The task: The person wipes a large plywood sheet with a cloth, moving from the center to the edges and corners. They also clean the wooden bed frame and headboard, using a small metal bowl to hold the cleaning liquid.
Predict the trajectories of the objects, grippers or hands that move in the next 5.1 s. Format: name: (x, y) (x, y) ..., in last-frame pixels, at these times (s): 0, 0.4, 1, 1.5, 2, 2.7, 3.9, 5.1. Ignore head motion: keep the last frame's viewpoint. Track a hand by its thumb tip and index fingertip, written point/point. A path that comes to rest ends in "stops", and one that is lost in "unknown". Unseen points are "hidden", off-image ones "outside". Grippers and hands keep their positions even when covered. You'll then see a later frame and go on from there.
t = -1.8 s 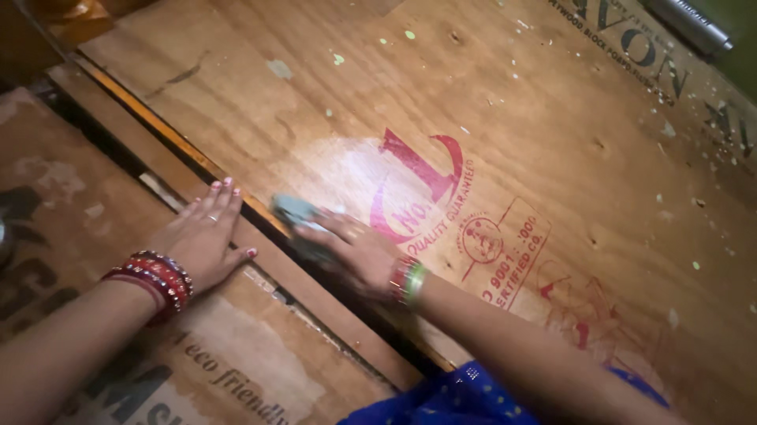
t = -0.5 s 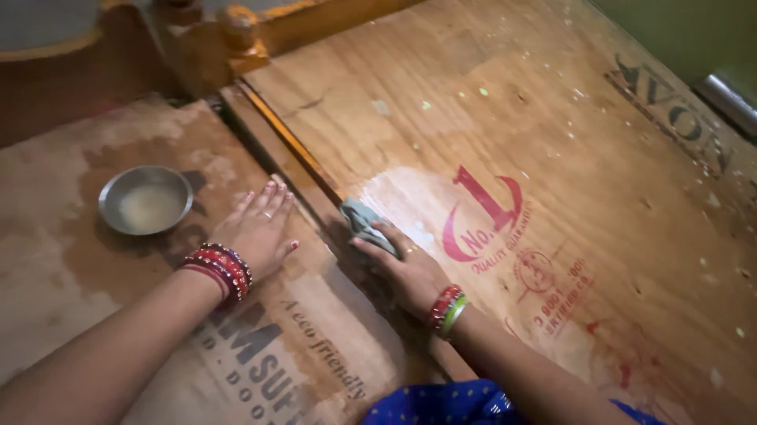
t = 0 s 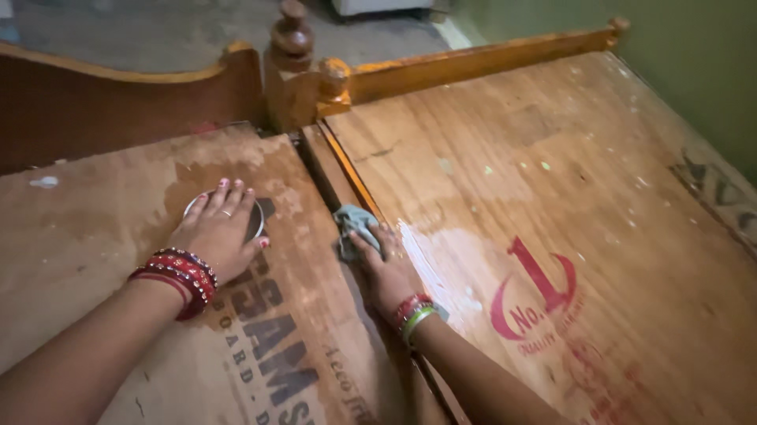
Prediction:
light blue-grey cloth: (355, 227) (310, 150) (316, 166) (278, 211) (259, 225) (260, 188) (188, 128) (106, 293)
small steel bowl: (224, 218) (224, 218) (224, 218) (181, 229) (97, 210) (7, 224) stops
left hand: (263, 237)/(248, 187) (234, 194)/(216, 154) (257, 249)/(232, 170) (209, 261)/(177, 190) (135, 243)/(74, 174) (125, 221)/(137, 191) (162, 228)/(110, 148) (86, 246)/(82, 193)
right hand: (359, 265)/(352, 234) (319, 179)/(303, 148) (323, 204)/(305, 175) (297, 262)/(271, 218) (266, 279)/(254, 236) (260, 224)/(256, 188) (217, 171)/(183, 132) (163, 338)/(92, 316)

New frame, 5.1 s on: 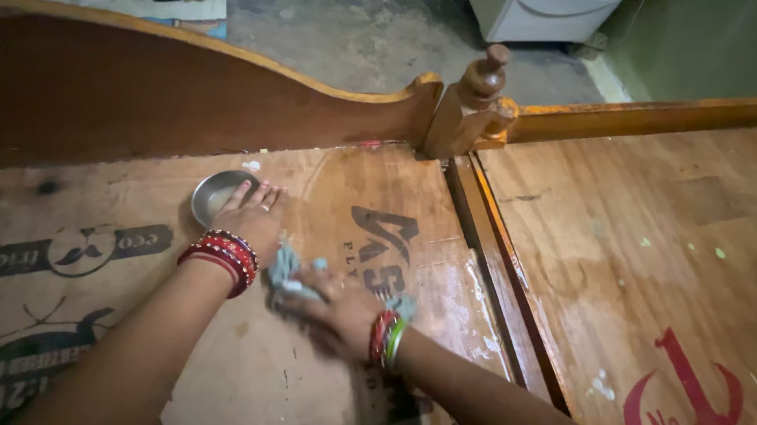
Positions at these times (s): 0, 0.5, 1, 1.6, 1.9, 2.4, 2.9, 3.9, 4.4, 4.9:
light blue-grey cloth: (292, 281) (291, 183) (337, 151) (327, 240) (344, 364) (455, 217) (426, 331) (381, 264) (359, 301) (377, 237)
left hand: (275, 232)/(282, 187) (265, 249)/(274, 158) (268, 239)/(278, 159) (287, 226)/(306, 175) (338, 255)/(350, 205) (389, 305)/(400, 228) (359, 291)/(372, 234) (280, 316)/(286, 264) (290, 318)/(296, 251) (302, 301)/(314, 230)
right hand: (321, 332)/(282, 299) (305, 221)/(284, 191) (353, 186)/(337, 148) (338, 290)/(315, 260) (383, 393)/(347, 388) (456, 248)/(450, 216) (461, 373)/(429, 349) (406, 310)/(380, 281) (370, 359)/(345, 315) (375, 275)/(369, 240)

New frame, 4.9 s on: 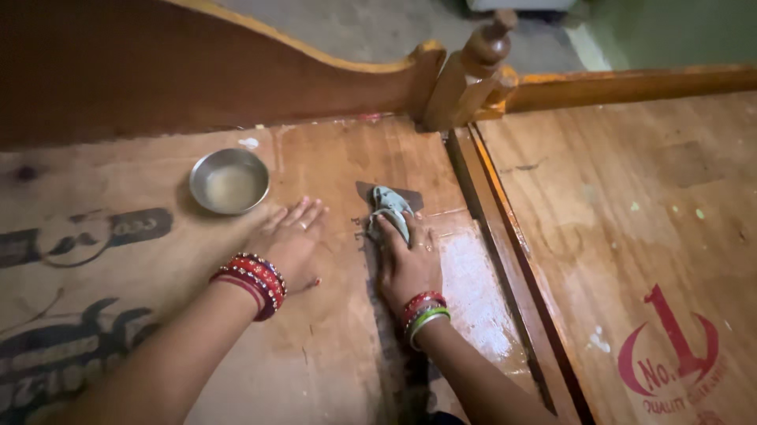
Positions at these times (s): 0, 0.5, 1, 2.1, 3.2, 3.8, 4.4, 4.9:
light blue-grey cloth: (389, 213) (386, 205) (394, 213) outside outside outside outside outside
left hand: (316, 280)/(323, 208) (328, 265)/(340, 193) (330, 271)/(341, 195) (480, 403)/(521, 329) (499, 391)/(539, 349) outside outside outside
right hand: (388, 250)/(381, 215) (383, 239)/(375, 209) (384, 267)/(380, 220) outside outside outside outside outside

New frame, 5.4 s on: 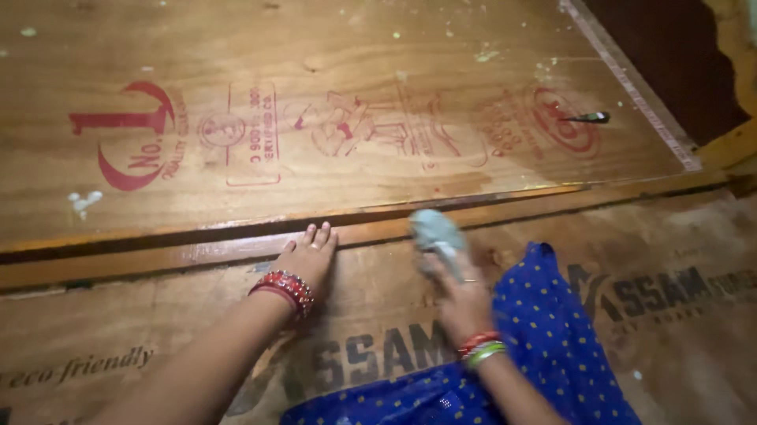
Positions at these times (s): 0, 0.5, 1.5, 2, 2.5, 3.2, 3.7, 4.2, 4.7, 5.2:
light blue-grey cloth: (435, 237) (470, 222) (703, 233) (572, 215) (683, 212) (672, 232) (721, 220) (751, 210) outside outside
left hand: (321, 269)/(333, 228) (376, 278)/(391, 214) (525, 244)/(526, 218) (529, 273)/(524, 217) (532, 274)/(527, 211) (570, 230)/(570, 209) (610, 231)/(618, 205) (654, 241)/(660, 207) (677, 224)/(697, 202) (701, 245)/(697, 200)
right hand: (447, 291)/(426, 253) (457, 261)/(445, 238) (672, 256)/(689, 228) (580, 258)/(568, 233) (650, 236)/(660, 211) (674, 271)/(668, 245) (691, 248)/(692, 231) (734, 234)/(737, 210) outside outside

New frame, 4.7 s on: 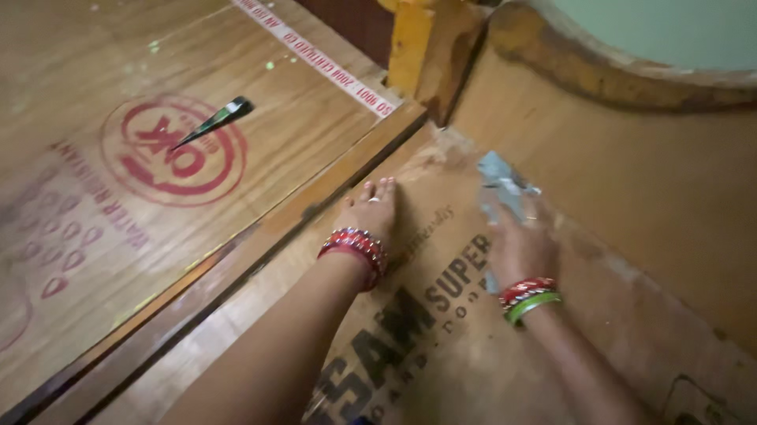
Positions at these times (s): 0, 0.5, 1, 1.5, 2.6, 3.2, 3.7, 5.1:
light blue-grey cloth: (503, 187) (464, 153) (532, 227) (606, 265) (475, 56) outside outside outside
left hand: (381, 220)/(391, 174) (403, 249)/(380, 181) (405, 264)/(402, 216) (449, 336)/(480, 222) (280, 325)/(280, 45) (529, 235)/(545, 93) (596, 182)/(594, 75) (510, 124)/(511, 27)
right hand: (496, 226)/(487, 191) (459, 185)/(450, 151) (540, 279)/(514, 232) (624, 328)/(597, 283) (541, 204)/(442, 130) outside outside (564, 37)/outside

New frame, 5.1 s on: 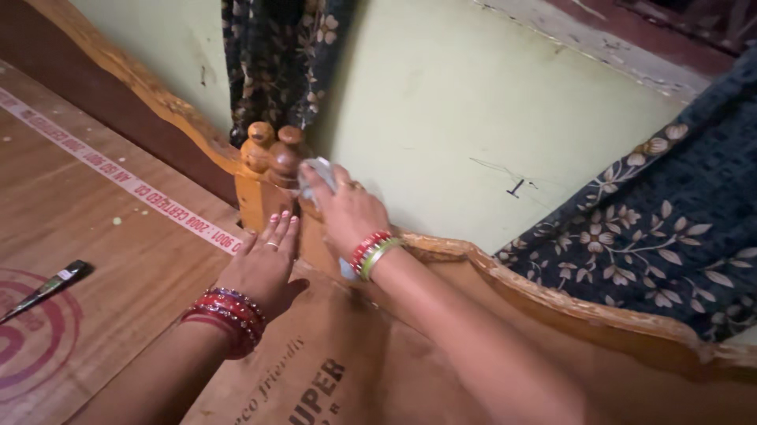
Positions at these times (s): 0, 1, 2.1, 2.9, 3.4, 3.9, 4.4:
light blue-grey cloth: (317, 179) (286, 229) (511, 285) (539, 283) (478, 239) (577, 298) (496, 296)
left hand: (304, 284)/(292, 215) (283, 324)/(277, 262) (403, 310)/(409, 239) (432, 305)/(441, 239) (445, 302)/(442, 229) (433, 315)/(438, 241) (433, 375)/(442, 310)
right hand: (332, 218)/(305, 167) (317, 263)/(294, 252) (558, 346)/(522, 322) (539, 316)/(513, 284) (474, 276)/(461, 233) (585, 348)/(558, 312) (539, 362)/(511, 341)

